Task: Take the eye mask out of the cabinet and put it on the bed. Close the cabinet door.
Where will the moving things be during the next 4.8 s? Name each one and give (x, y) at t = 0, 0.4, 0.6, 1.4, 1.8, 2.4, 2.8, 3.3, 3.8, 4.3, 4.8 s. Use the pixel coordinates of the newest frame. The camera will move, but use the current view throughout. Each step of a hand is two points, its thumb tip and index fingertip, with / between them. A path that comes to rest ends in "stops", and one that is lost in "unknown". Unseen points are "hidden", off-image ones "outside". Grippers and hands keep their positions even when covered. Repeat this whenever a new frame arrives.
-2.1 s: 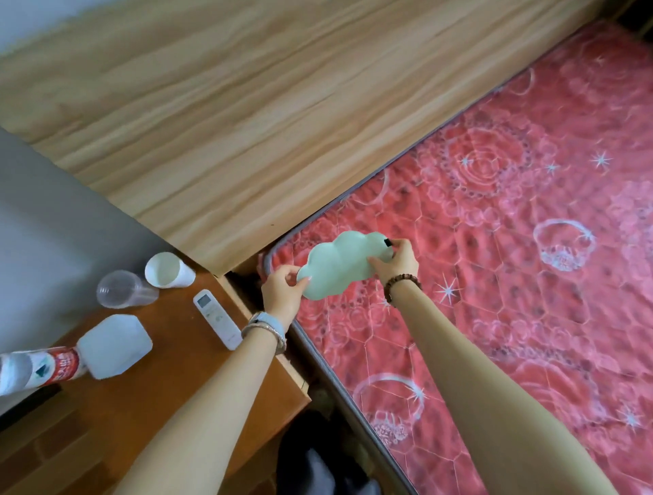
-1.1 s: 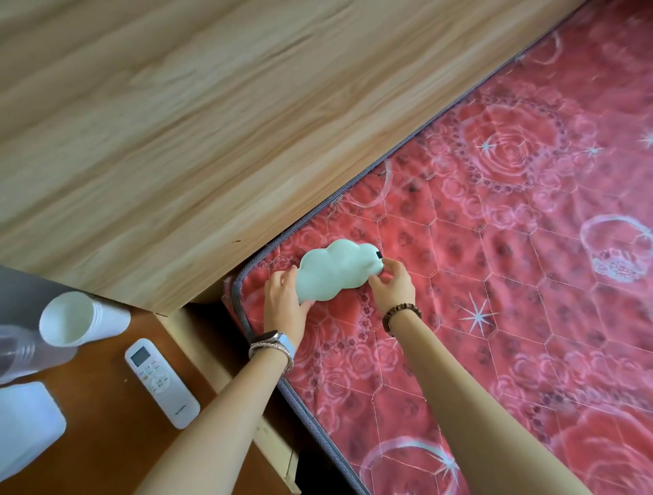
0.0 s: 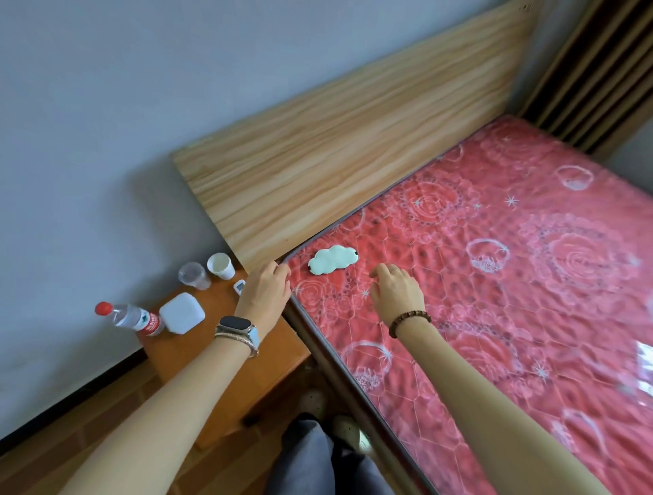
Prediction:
left hand: (288, 277)/(288, 274) (281, 306)/(282, 298) (267, 317)/(268, 309) outside outside unknown
right hand: (378, 278)/(375, 272) (384, 314)/(381, 306) (371, 335)/(371, 327) outside outside unknown

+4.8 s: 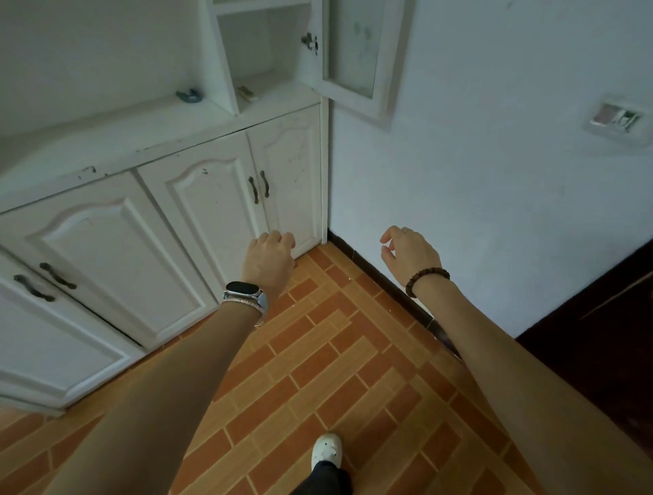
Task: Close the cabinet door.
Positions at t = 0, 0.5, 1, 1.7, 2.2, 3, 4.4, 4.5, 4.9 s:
white cabinet door with glass panel: (356, 45) (356, 45) (356, 45) (356, 45) (356, 45) outside outside outside outside
left hand: (286, 248)/(289, 240) (298, 181)/(301, 176) (305, 123)/(305, 120) (288, 58)/(291, 55) outside outside outside outside outside
right hand: (385, 242)/(385, 238) (376, 175)/(376, 173) (375, 116)/(373, 114) (347, 60)/(346, 60) outside outside outside outside outside

